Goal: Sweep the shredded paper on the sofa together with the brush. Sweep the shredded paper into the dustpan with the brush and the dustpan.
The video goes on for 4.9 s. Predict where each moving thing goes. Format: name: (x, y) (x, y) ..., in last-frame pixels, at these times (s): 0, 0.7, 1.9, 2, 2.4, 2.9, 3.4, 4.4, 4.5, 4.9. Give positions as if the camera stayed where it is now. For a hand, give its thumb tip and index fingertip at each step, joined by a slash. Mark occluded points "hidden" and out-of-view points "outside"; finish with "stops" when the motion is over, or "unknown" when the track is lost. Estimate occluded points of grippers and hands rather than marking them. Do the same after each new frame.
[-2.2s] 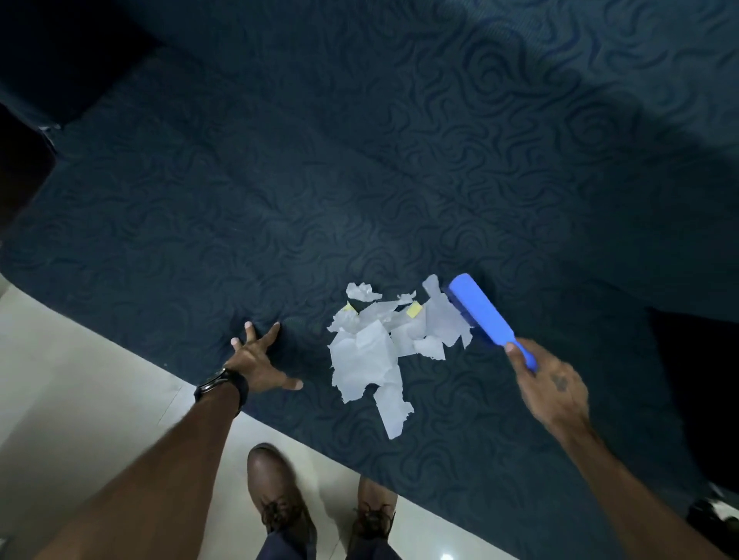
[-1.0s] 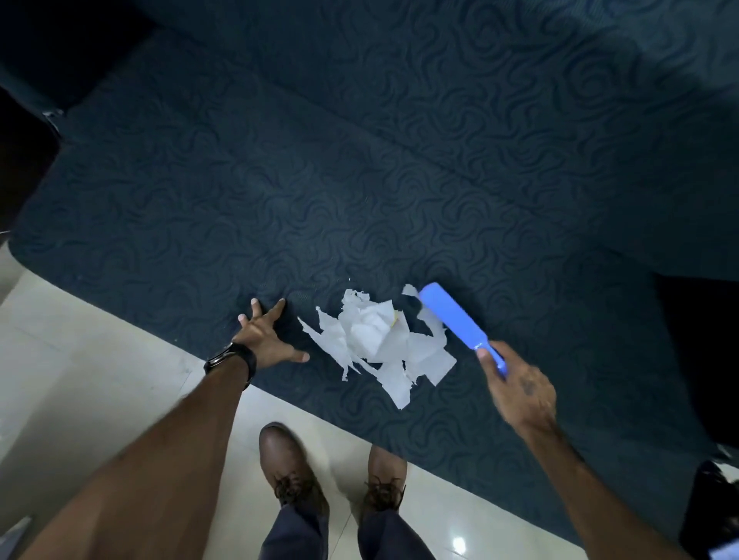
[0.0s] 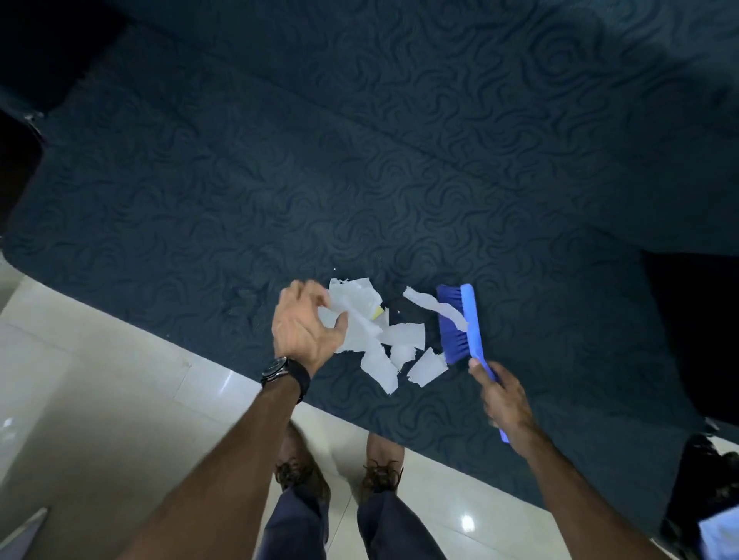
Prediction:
blue hand brush: (472, 344) (480, 352) (480, 352) (480, 352) (480, 352) (480, 352) (481, 352) (407, 271) (393, 270) (375, 308)
blue plastic dustpan: (721, 535) (721, 535) (717, 523) (704, 513) outside outside (357, 519) (311, 457) (305, 452) (301, 447)
pile of shredded white paper: (369, 328) (369, 328) (369, 328) (369, 328) (369, 328) (369, 328) (369, 328) (362, 325) (358, 321) (341, 349)
left hand: (344, 318)/(326, 307) (346, 372)/(354, 354) outside outside outside outside outside (284, 540)/(283, 550) (277, 538)/(279, 545) (273, 529)/(278, 538)
right hand: (476, 359)/(472, 376) (519, 411)/(528, 389) outside outside outside outside (512, 462)/(516, 435) (417, 334)/(423, 307) (403, 329)/(407, 304) (391, 365)/(389, 336)

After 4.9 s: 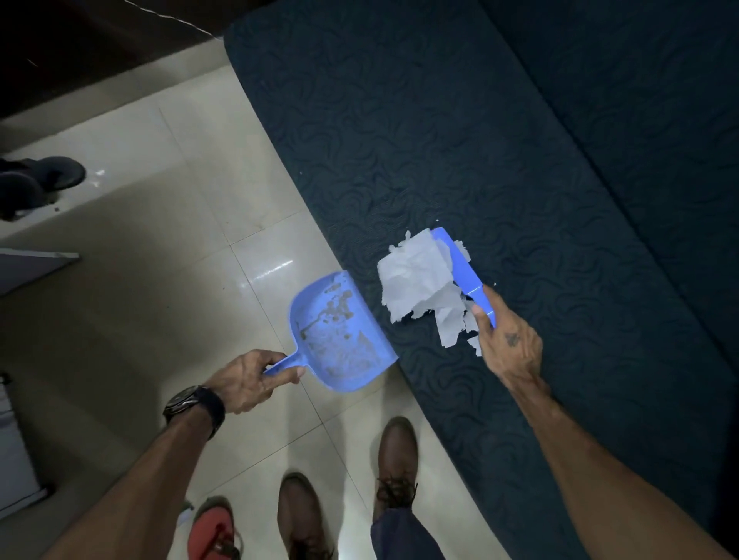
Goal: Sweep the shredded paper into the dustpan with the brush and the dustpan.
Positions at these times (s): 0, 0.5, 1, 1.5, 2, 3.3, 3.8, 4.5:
blue hand brush: (465, 275) (399, 315) (394, 295) (483, 369) (404, 385) (472, 347) (376, 363) (399, 323)
blue plastic dustpan: (339, 334) (338, 335) (336, 342) (348, 356) (346, 358) (351, 358) (348, 357) (341, 353)
pile of shredded white paper: (425, 281) (361, 328) (350, 352) (360, 368) (350, 364) (352, 358) (338, 357) (349, 350)
left hand: (299, 365)/(292, 380) (301, 370)/(292, 385) (303, 374)/(295, 390) (313, 390)/(305, 407) (312, 394)/(307, 413) (315, 397)/(305, 413) (313, 397)/(303, 411) (303, 391)/(299, 405)
right hand: (479, 309)/(489, 288) (423, 352)/(428, 324) (416, 335)/(426, 305) (491, 421)/(504, 400) (403, 435)/(417, 415) (481, 394)/(495, 378) (391, 415)/(401, 393) (419, 370)/(429, 341)

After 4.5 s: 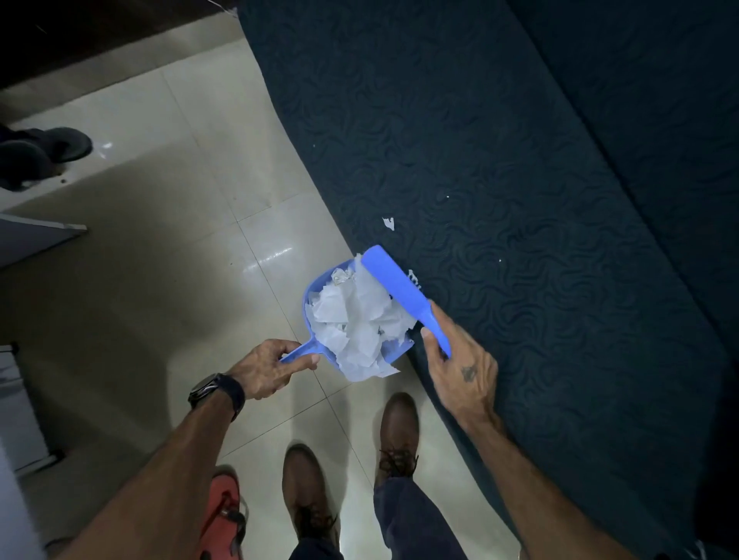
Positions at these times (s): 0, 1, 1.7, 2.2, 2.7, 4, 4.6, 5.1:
blue hand brush: (408, 294) (422, 314) (422, 220) (384, 286) (450, 321) (443, 343) (424, 360) (466, 363)
blue plastic dustpan: (354, 318) (352, 315) (343, 304) (343, 300) (341, 303) (347, 325) (343, 328) (350, 333)
pile of shredded white paper: (359, 320) (358, 318) (353, 304) (347, 309) (353, 310) (351, 331) (345, 338) (353, 344)
left hand: (318, 352)/(313, 367) (317, 352)/(308, 361) (306, 336)/(301, 350) (306, 333)/(301, 347) (306, 338)/(301, 351) (306, 364)/(301, 378) (302, 371)/(297, 383) (302, 384)/(297, 394)
right hand: (431, 333)/(440, 306) (438, 357)/(447, 332) (435, 250)/(445, 239) (411, 316)/(414, 294) (462, 356)/(470, 341) (455, 385)/(463, 366) (440, 404)/(446, 380) (472, 409)/(475, 391)

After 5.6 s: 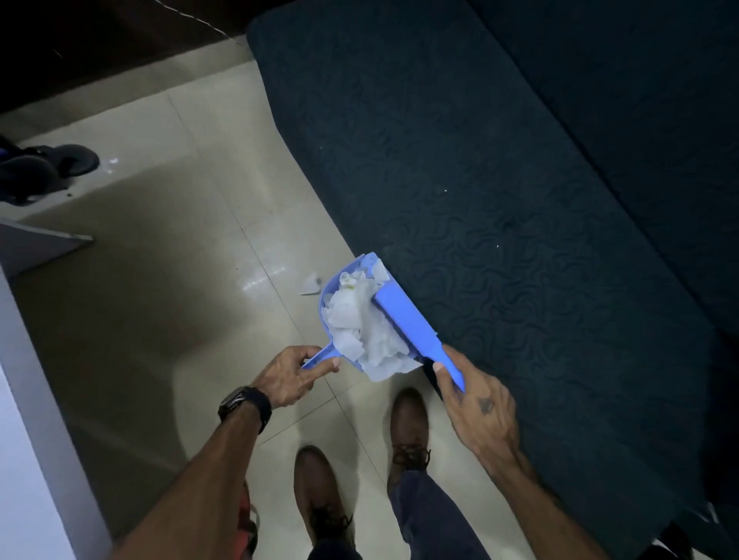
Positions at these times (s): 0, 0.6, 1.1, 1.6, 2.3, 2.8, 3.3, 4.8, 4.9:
blue hand brush: (418, 330) (479, 305) (470, 301) (454, 320) (512, 287) (476, 300) (477, 220) (389, 267) (367, 272)
blue plastic dustpan: (366, 315) (366, 310) (379, 307) (374, 330) (372, 328) (373, 320) (371, 314) (338, 343) (326, 352)
pile of shredded white paper: (365, 323) (370, 318) (381, 314) (375, 337) (373, 335) (374, 326) (370, 321) (339, 350) (328, 358)
left hand: (338, 357)/(331, 373) (333, 370)/(331, 387) (346, 360)/(343, 373) (348, 372)/(345, 384) (340, 369)/(337, 379) (338, 355)/(334, 364) (337, 349)/(334, 358) (316, 385)/(318, 399) (310, 394)/(311, 407)
right hand: (441, 370)/(445, 347) (493, 334)/(488, 330) (493, 337)/(497, 315) (471, 353)/(478, 335) (521, 317)/(529, 310) (492, 333)/(500, 315) (493, 252)/(500, 239) (408, 293)/(398, 283) (385, 293)/(376, 283)

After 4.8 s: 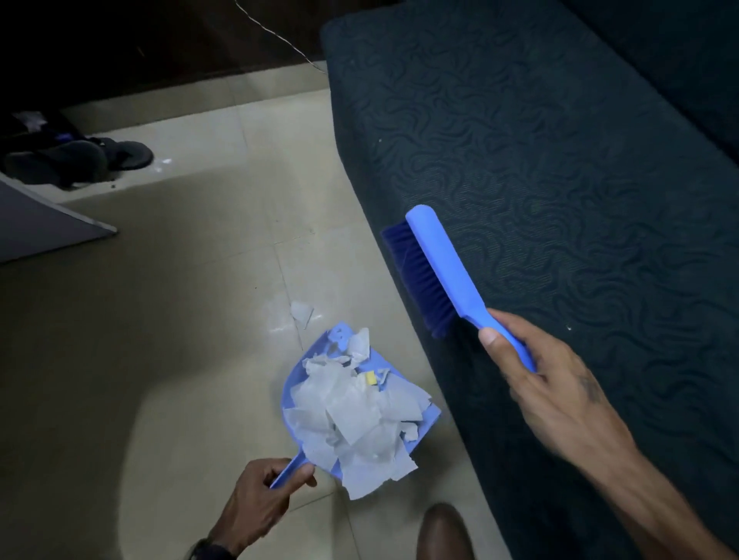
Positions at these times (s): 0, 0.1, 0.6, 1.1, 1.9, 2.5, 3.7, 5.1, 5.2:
blue hand brush: (460, 286) (419, 292) (327, 294) (320, 338) (309, 359) (311, 416) (341, 433) (384, 387) (391, 376)
blue plastic dustpan: (356, 406) (337, 416) (280, 395) (282, 393) (263, 419) (284, 416) (319, 428) (318, 403) (319, 393)
pile of shredded white paper: (356, 417) (339, 426) (281, 400) (283, 399) (265, 423) (280, 431) (307, 441) (310, 415) (312, 405)
left hand: (310, 467)/(308, 491) (300, 479)/(297, 502) (254, 443)/(255, 470) (249, 436)/(246, 461) (226, 461)/(225, 490) (250, 468)/(244, 479) (285, 457)/(276, 468) (282, 419)/(244, 452) (282, 410)/(245, 444)
right hand: (490, 336)/(472, 318) (446, 332)/(432, 314) (346, 309)/(344, 293) (345, 348)/(340, 331) (334, 369)/(329, 350) (347, 433)/(335, 401) (368, 467)/(364, 432) (403, 427)/(401, 398) (408, 420)/(405, 389)

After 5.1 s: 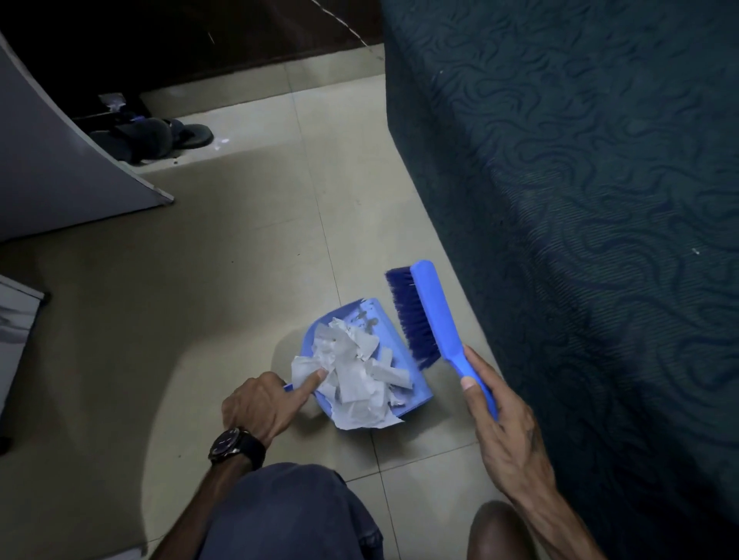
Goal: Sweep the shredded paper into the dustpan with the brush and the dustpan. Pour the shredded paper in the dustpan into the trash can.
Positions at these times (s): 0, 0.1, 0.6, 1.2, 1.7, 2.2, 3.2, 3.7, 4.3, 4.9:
blue hand brush: (443, 333) (454, 313) outside hidden hidden hidden hidden hidden hidden hidden
blue plastic dustpan: (361, 363) (364, 351) (431, 202) hidden hidden hidden hidden hidden hidden hidden
pile of shredded white paper: (352, 374) (356, 362) (449, 132) hidden hidden hidden hidden hidden hidden hidden
left hand: (322, 372)/(278, 407) (322, 361)/(280, 398) (353, 227)/(271, 310) unknown
right hand: (467, 379)/(464, 348) (476, 364)/(471, 332) outside unknown

